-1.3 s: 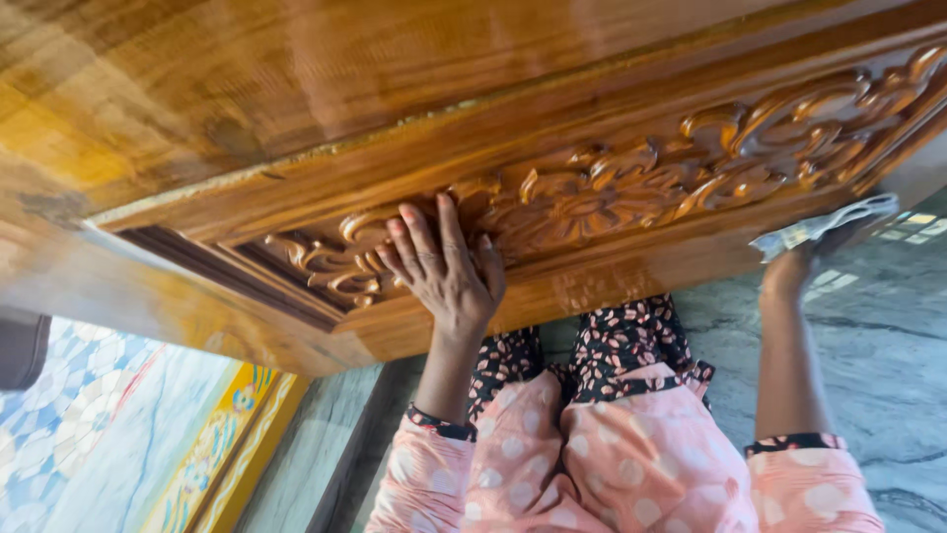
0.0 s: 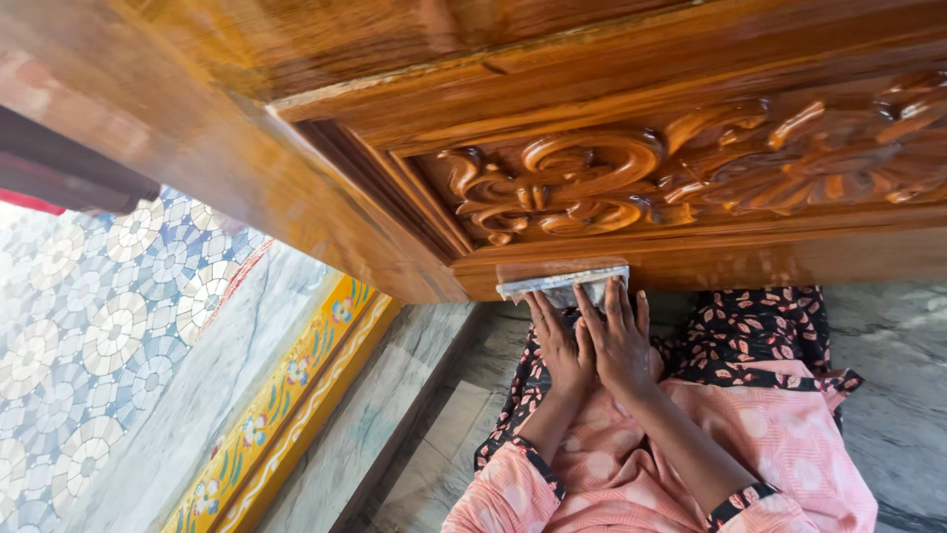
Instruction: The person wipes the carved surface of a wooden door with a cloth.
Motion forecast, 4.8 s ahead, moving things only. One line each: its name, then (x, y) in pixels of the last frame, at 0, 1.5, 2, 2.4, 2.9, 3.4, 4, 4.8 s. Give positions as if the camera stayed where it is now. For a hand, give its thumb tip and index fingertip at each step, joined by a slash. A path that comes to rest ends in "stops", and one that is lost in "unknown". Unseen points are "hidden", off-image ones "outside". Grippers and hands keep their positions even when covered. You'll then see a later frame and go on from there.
white and blue patterned cloth: (565, 284) (570, 290) (699, 287) (673, 277) (626, 273) (671, 268) (411, 301) (557, 283)
left hand: (583, 317)/(536, 288) (599, 321)/(534, 287) (694, 328)/(659, 277) (666, 314)/(642, 271) (626, 309)/(591, 267) (648, 307)/(616, 265) (434, 310)/(384, 301) (581, 318)/(514, 283)
right hand: (586, 321)/(582, 284) (594, 326)/(598, 288) (713, 300)/(746, 274) (686, 302)/(710, 271) (643, 316)/(668, 271) (676, 308)/(704, 264) (446, 334)/(428, 291) (598, 315)/(610, 279)

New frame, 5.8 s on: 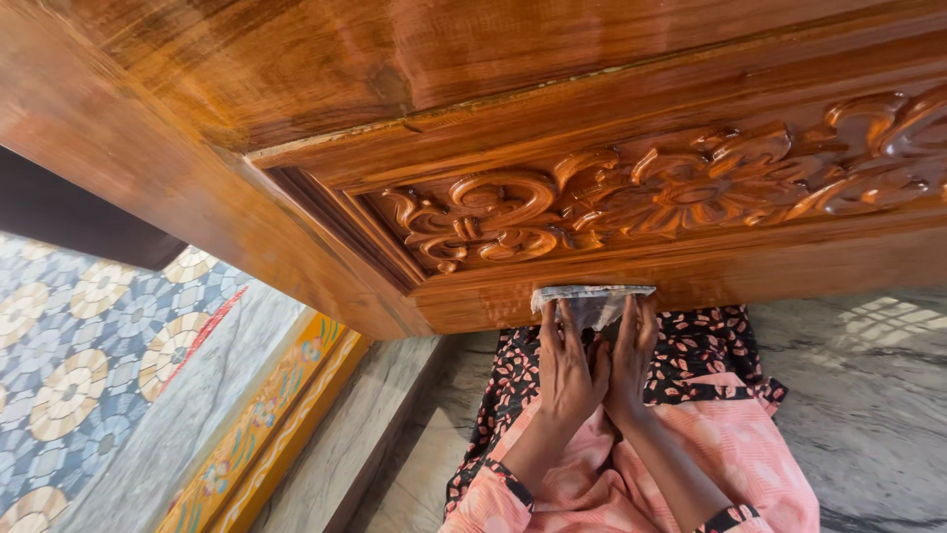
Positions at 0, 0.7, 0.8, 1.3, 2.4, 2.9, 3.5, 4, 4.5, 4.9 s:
white and blue patterned cloth: (593, 301) (615, 293) (625, 295) (590, 304) (590, 306) (619, 293) (578, 294) (561, 296) (608, 298) (578, 298)
left hand: (599, 344)/(556, 300) (622, 343)/(580, 297) (628, 348)/(591, 299) (589, 350)/(555, 305) (601, 352)/(558, 308) (610, 350)/(572, 301) (577, 345)/(536, 297) (560, 343)/(522, 301) (592, 351)/(561, 301) (572, 346)/(536, 303)
right hand: (605, 339)/(630, 296) (626, 330)/(650, 294) (632, 330)/(660, 295) (596, 346)/(626, 307) (607, 335)/(631, 300) (630, 326)/(667, 285) (602, 332)/(624, 288) (586, 334)/(598, 291) (617, 333)/(648, 292) (598, 338)/(614, 296)

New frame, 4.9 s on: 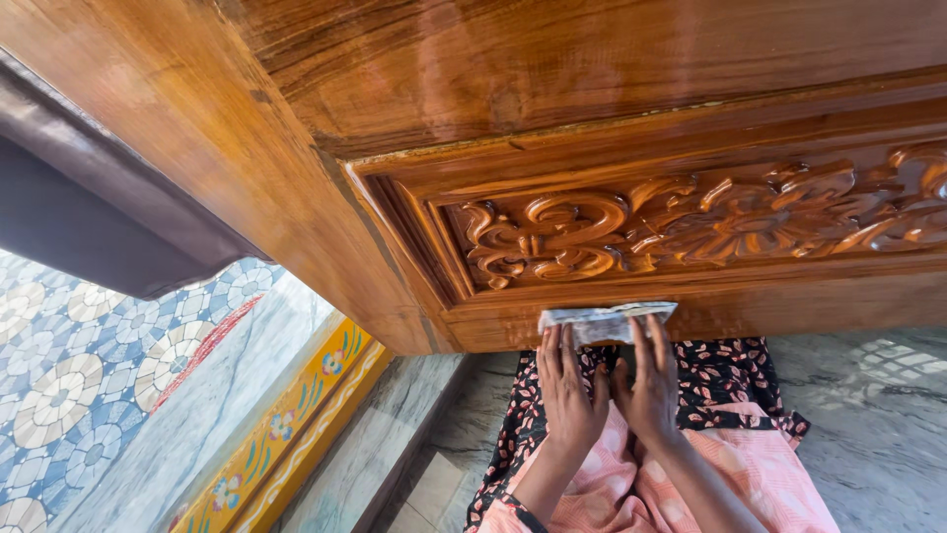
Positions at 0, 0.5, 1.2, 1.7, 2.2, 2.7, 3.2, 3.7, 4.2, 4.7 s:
white and blue patterned cloth: (605, 320) (656, 316) (691, 315) (637, 310) (632, 316) (609, 330) (554, 327) (547, 331) (551, 334) (523, 335)
left hand: (601, 366)/(567, 324) (639, 366)/(610, 318) (673, 363)/(650, 312) (629, 353)/(591, 313) (622, 359)/(585, 321) (605, 370)/(578, 328) (558, 361)/(516, 329) (550, 364)/(507, 334) (563, 366)/(515, 338) (539, 365)/(490, 342)
right hand: (623, 359)/(640, 319) (655, 352)/(692, 312) (689, 342)/(729, 310) (655, 348)/(685, 308) (641, 355)/(661, 315) (612, 376)/(632, 336) (579, 374)/(583, 329) (564, 377)/(574, 330) (569, 380)/(582, 332) (543, 381)/(551, 334)

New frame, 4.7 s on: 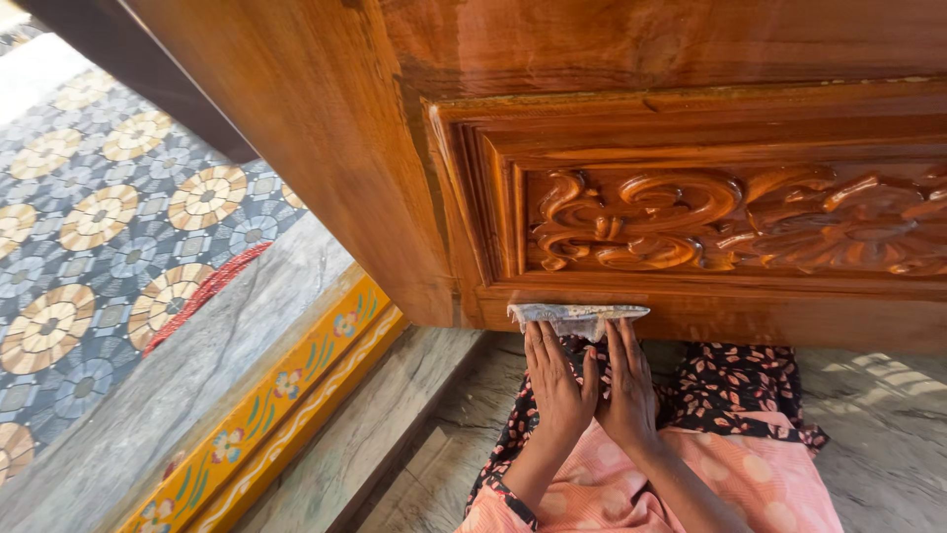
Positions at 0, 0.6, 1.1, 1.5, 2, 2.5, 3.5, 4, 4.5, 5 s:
white and blue patterned cloth: (577, 317) (582, 310) (643, 314) (695, 315) (764, 331) (811, 335) (870, 349) (842, 330) outside (907, 328)
left hand: (590, 351)/(539, 319) (594, 345)/(544, 312) (651, 356)/(607, 317) (700, 363)/(664, 314) (758, 375)/(730, 323) (800, 384)/(781, 322) (750, 377)/(747, 320) (712, 358)/(699, 307) (705, 357)/(701, 311) (703, 360)/(699, 314)
right hand: (591, 368)/(611, 321) (598, 362)/(627, 316) (657, 359)/(695, 319) (703, 361)/(730, 321) (747, 366)/(786, 335) (795, 367)/(841, 340) (844, 348)/(904, 349) (788, 344)/(860, 325) (919, 334)/outside (844, 331)/(942, 334)

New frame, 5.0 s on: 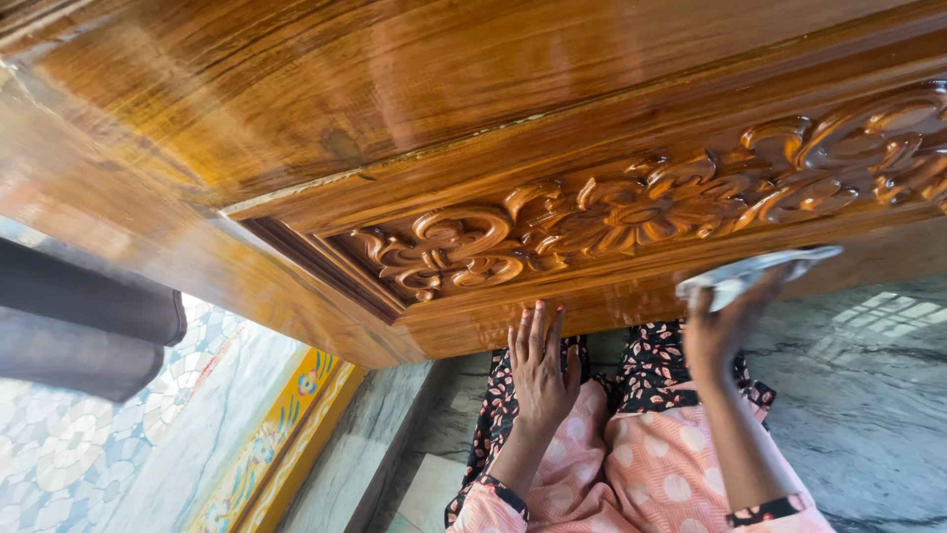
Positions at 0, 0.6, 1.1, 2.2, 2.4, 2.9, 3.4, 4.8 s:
white and blue patterned cloth: (752, 274) (691, 283) (640, 296) (526, 330) (448, 340) (447, 352) (432, 347) (456, 340)
left hand: (573, 348)/(557, 308) (551, 357)/(534, 314) (532, 367)/(513, 327) (546, 350)/(536, 323) (474, 341)/(446, 335) (483, 348)/(418, 340) (464, 346)/(402, 335) (488, 339)/(445, 336)
right hand: (701, 289)/(783, 272) (627, 309)/(704, 279) (589, 329)/(638, 292) (573, 366)/(579, 324) (572, 365)/(578, 321) (579, 366)/(583, 323) (574, 367)/(575, 326) (575, 371)/(575, 331)

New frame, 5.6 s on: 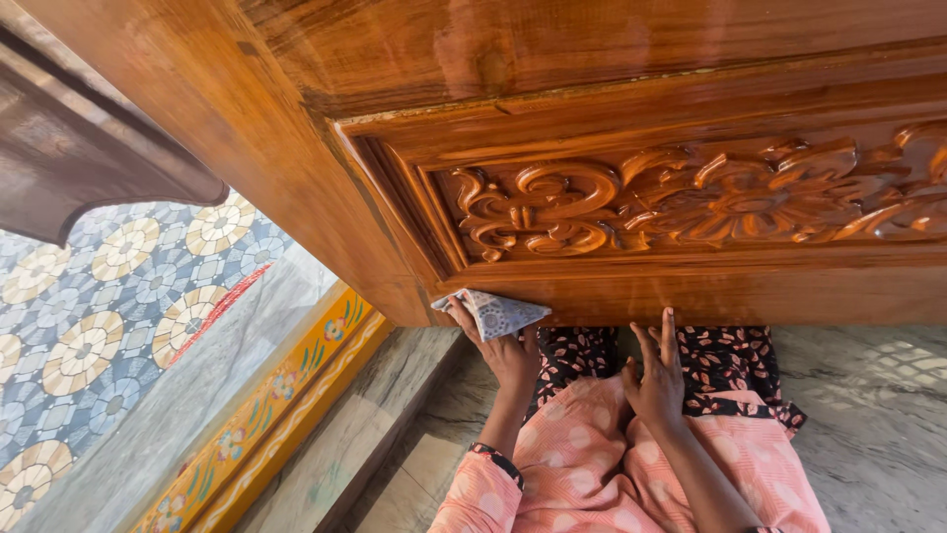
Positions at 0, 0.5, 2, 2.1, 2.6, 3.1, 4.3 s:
white and blue patterned cloth: (493, 312) (526, 337) (577, 301) (573, 300) (588, 301) (713, 310) (857, 304)
left hand: (530, 318)/(486, 292) (561, 348)/(534, 323) (578, 330)/(558, 294) (573, 332)/(553, 295) (542, 321)/(519, 290) (560, 297)/(539, 276) (555, 304)/(534, 280)
right hand: (633, 359)/(636, 321) (628, 361)/(630, 324) (582, 322)/(600, 288) (573, 323)/(585, 290) (608, 312)/(631, 281) (656, 322)/(725, 301) (835, 301)/(897, 298)

